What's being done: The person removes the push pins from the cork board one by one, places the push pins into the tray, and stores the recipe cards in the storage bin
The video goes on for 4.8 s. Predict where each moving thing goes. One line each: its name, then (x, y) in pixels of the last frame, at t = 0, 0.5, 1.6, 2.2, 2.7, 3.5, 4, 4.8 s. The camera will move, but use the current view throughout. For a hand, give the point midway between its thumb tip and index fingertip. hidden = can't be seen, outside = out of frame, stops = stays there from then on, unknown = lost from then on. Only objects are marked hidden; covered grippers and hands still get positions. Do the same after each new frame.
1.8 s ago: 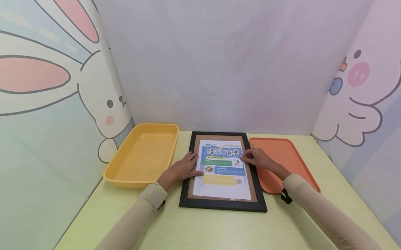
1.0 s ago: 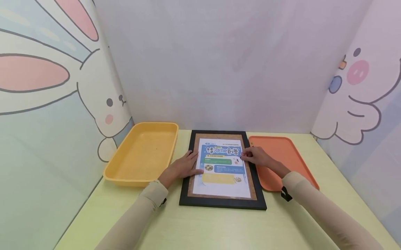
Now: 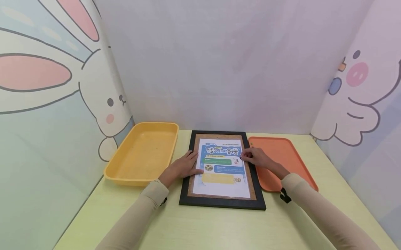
dark push pin: (241, 158) (244, 159) (244, 156) (248, 152) (253, 150) (253, 150) (253, 150) hidden
right hand: (243, 160) (247, 162) (246, 159) (250, 155) (256, 152) (256, 152) (256, 152) (253, 153)

